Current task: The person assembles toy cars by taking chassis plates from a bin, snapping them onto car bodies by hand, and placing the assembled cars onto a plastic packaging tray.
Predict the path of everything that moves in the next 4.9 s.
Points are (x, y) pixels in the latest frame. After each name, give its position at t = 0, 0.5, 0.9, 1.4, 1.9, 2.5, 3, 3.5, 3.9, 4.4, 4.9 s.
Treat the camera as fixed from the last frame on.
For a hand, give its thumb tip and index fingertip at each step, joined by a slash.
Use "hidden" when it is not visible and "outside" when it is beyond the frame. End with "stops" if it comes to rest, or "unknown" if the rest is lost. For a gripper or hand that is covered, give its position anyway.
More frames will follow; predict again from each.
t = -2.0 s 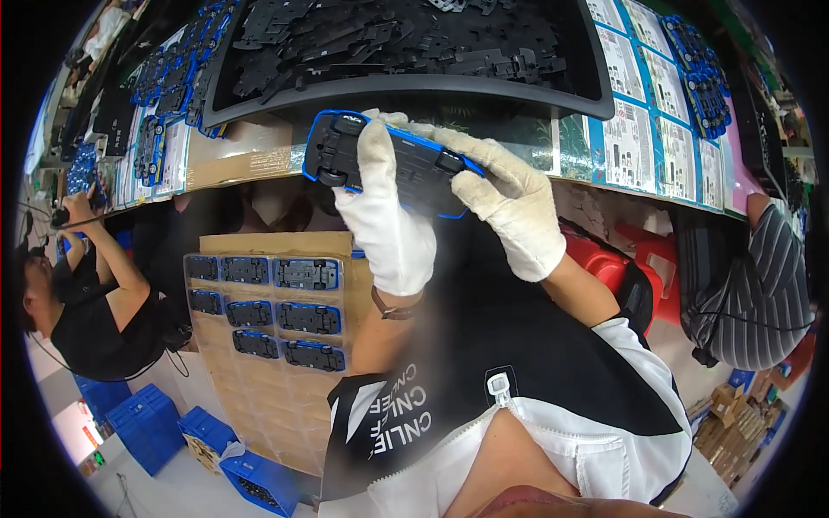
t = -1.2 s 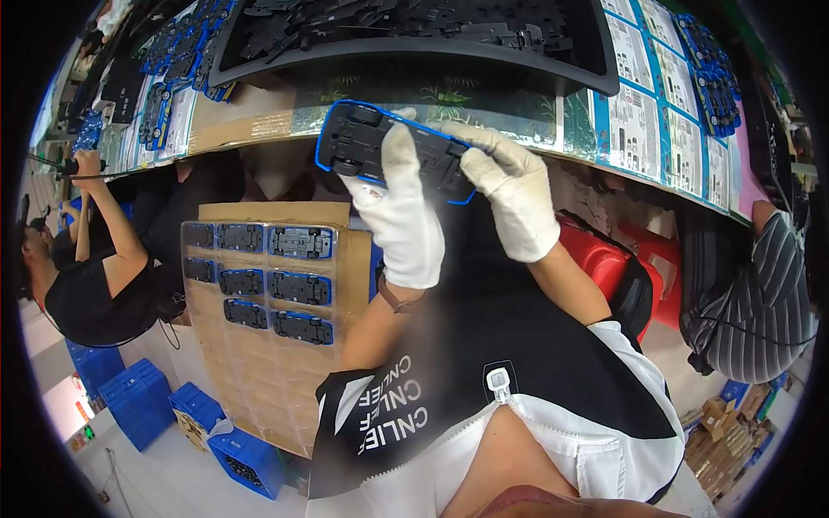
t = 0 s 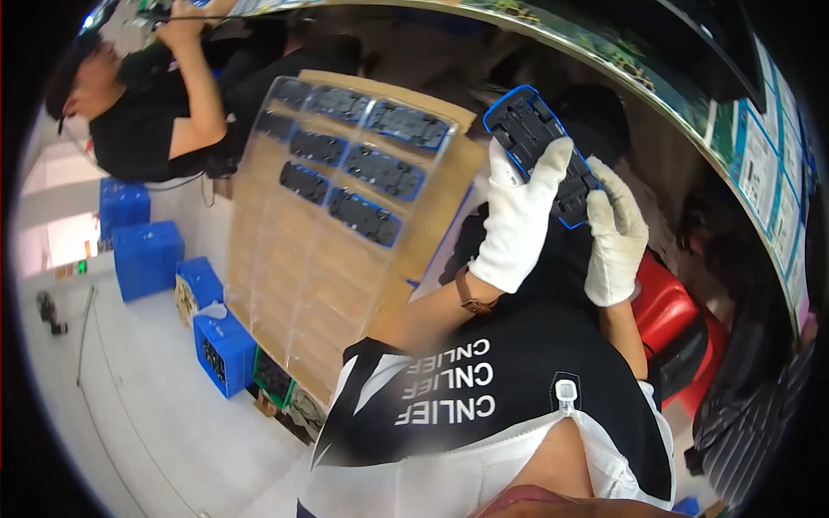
blue toy car with black chassis: (544, 153) (249, 176) (255, 167) (264, 157) stops
blue toy car body: hidden hidden hidden hidden hidden (631, 10) (575, 7) (596, 23) (582, 40) (562, 43) (565, 48)
black chassis plate: hidden hidden hidden hidden hidden outside outside outside outside (566, 56) (569, 78)
left hand: (565, 150)/(539, 130) (247, 156)/(253, 158) (259, 161)/(262, 156) (253, 137)/(241, 157) (662, 117)/(656, 83) (563, 28)/(581, 31) (500, 27)/(546, 30) (531, 43)/(553, 40) (590, 73)/(547, 47) (595, 99)/(508, 51) (544, 58)/(549, 45)
right hand: (591, 191)/(590, 165) (661, 204)/(653, 181) (756, 249)/(751, 228) unknown

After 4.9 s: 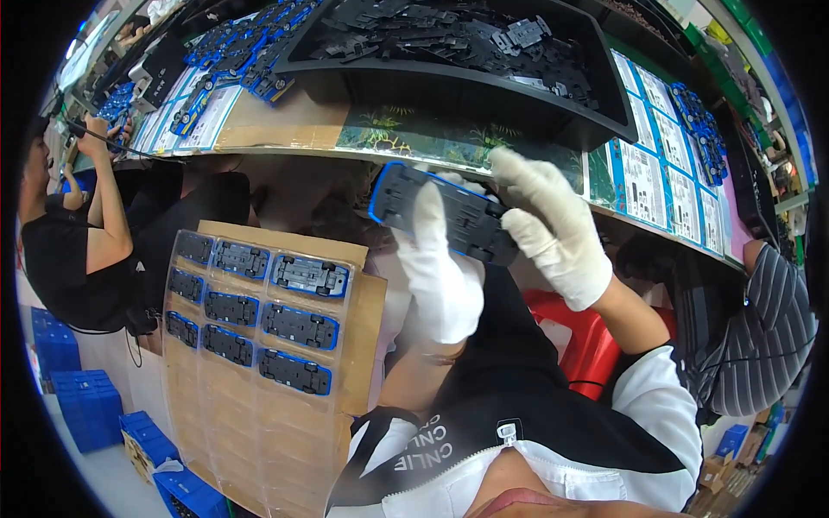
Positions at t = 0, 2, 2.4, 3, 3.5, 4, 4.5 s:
blue toy car body: (443, 215) hidden hidden (170, 341) stops
black chassis plate: (449, 218) hidden hidden (170, 341) stops
blue toy car body: hidden (735, 159) (711, 157) (564, 124) (423, 110) (426, 104) (430, 113)
left hand: (422, 196)/(424, 173) (215, 228)/(208, 226) (208, 236)/(206, 217) (507, 139)/(527, 121) (345, 120)/(404, 105) (347, 112)/(410, 98) (350, 115)/(411, 107)
right hand: (497, 230)/(495, 160) (717, 171)/(718, 163) (704, 171)/(722, 168) (584, 179)/(590, 90) (550, 30)/(534, 15) (531, 44)/(514, 31) (524, 15)/(523, 21)

